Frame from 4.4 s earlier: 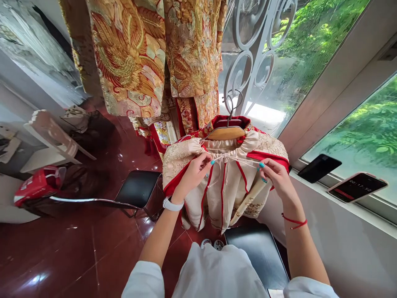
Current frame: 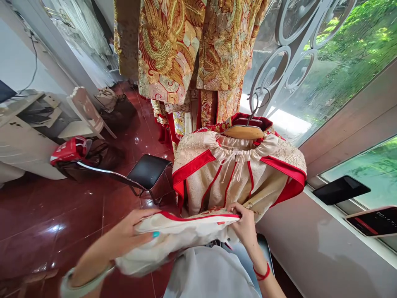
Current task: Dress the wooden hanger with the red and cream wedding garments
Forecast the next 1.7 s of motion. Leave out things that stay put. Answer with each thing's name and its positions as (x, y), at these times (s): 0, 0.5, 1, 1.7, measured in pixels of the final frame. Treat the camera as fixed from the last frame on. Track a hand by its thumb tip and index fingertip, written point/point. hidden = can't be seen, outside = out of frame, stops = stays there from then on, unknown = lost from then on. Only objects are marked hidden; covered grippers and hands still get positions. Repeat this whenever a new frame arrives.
cream embroidered garment piece with red trim: (177, 236) (117, 204) (170, 155) (183, 163)
right hand: (232, 218)/(227, 216) (209, 144)/(206, 133) (207, 144)/(203, 138) (207, 132)/(203, 132)

